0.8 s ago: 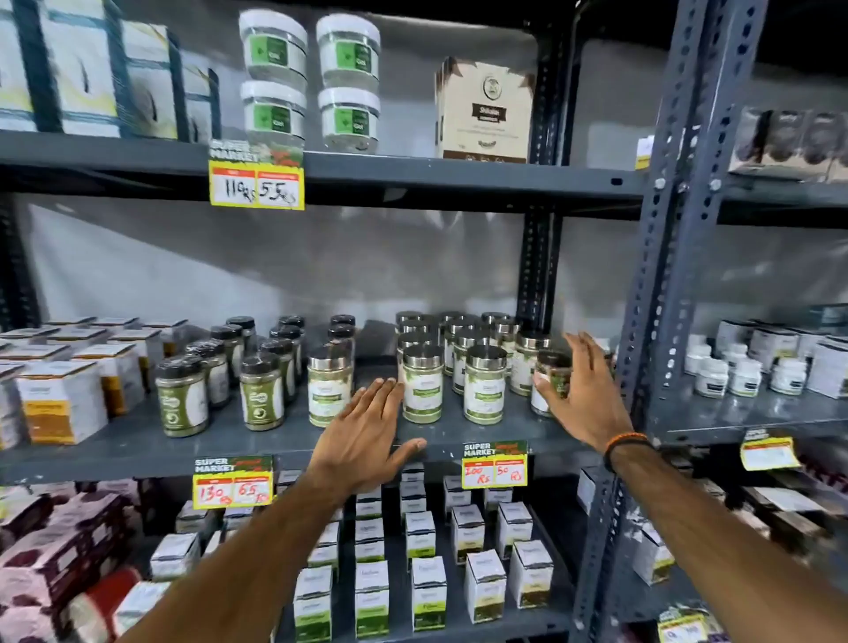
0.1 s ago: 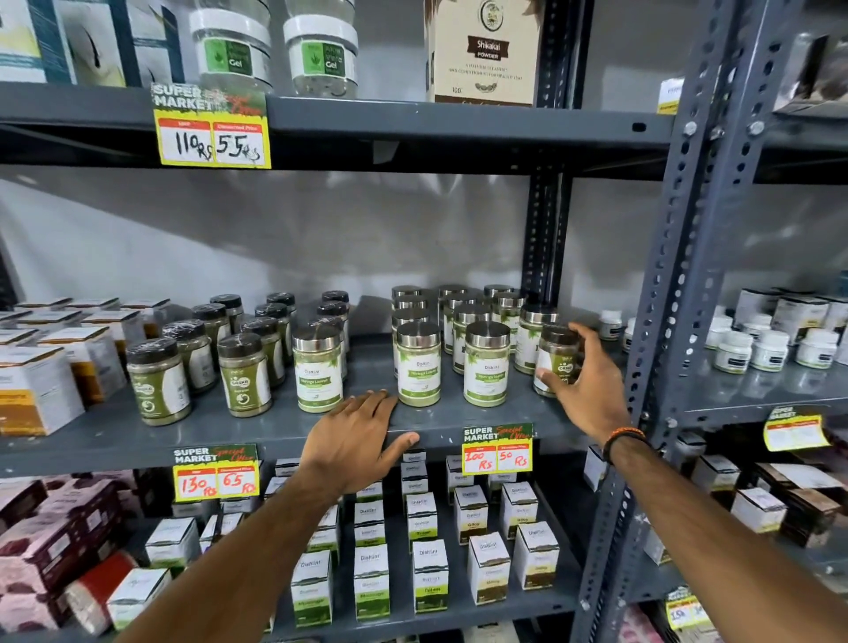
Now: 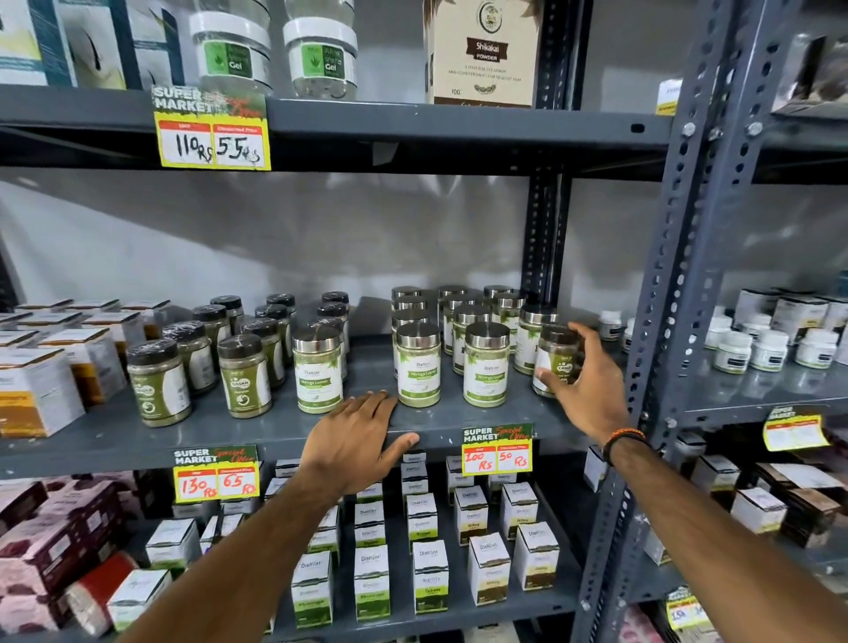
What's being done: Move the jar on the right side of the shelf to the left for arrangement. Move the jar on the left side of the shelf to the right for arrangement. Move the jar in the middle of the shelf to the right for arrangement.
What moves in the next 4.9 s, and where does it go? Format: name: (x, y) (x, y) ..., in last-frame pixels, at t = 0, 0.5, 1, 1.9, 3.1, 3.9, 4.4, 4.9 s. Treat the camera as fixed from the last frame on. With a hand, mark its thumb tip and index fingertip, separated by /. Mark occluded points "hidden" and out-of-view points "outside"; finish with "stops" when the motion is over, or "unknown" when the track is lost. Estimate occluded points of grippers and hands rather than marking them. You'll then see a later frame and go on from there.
green-label jar with dark lid: (556, 361) (538, 350) (350, 356) (263, 387) stops
white-label jar with silver lid: (318, 369) (318, 369) (318, 369) (318, 369) (341, 342) (559, 362) stops
left hand: (414, 432)/(391, 394) (417, 430)/(392, 391) (260, 405)/(239, 354) (139, 441)/(124, 417) (155, 388)/(126, 347) (413, 412)/(385, 393) stops
right hand: (538, 376)/(570, 328) (520, 365)/(557, 304) (326, 375)/(362, 304) (237, 418)/(281, 340) (323, 365)/(364, 295) (546, 380)/(576, 323) (522, 396)/(572, 365) (536, 394)/(562, 379)

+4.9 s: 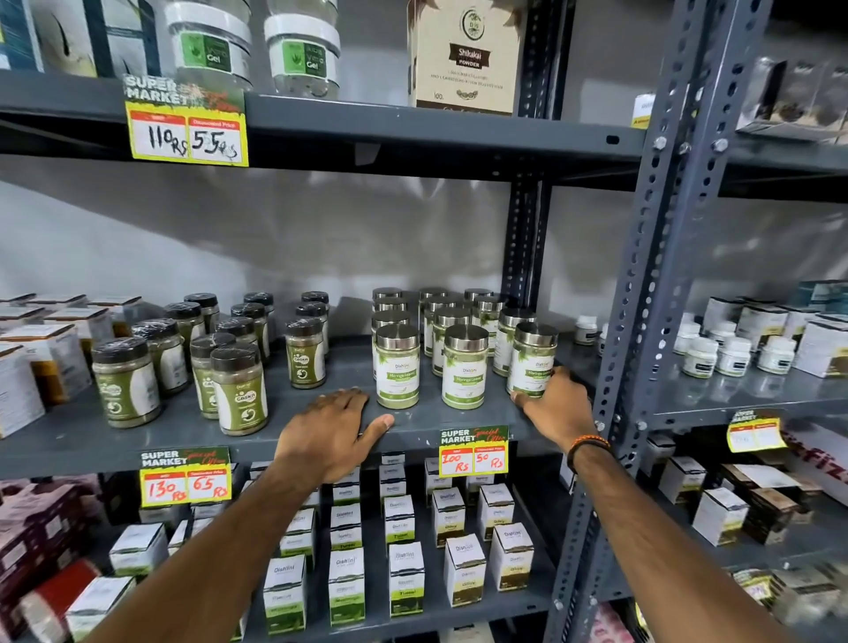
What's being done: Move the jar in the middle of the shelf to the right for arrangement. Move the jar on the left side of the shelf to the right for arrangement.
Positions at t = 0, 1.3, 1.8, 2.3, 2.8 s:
green-label jar with dark lid: (240, 388) (240, 388) (243, 386) (283, 379) (298, 369)
left hand: (388, 416)/(363, 389) (159, 381)/(127, 323) (103, 442)/(76, 403) (109, 448)/(93, 414) (109, 448)/(95, 412)
right hand: (513, 396)/(539, 382) (244, 405)/(294, 353) (211, 430)/(256, 390) (252, 420)/(296, 387) (268, 410)/(303, 390)

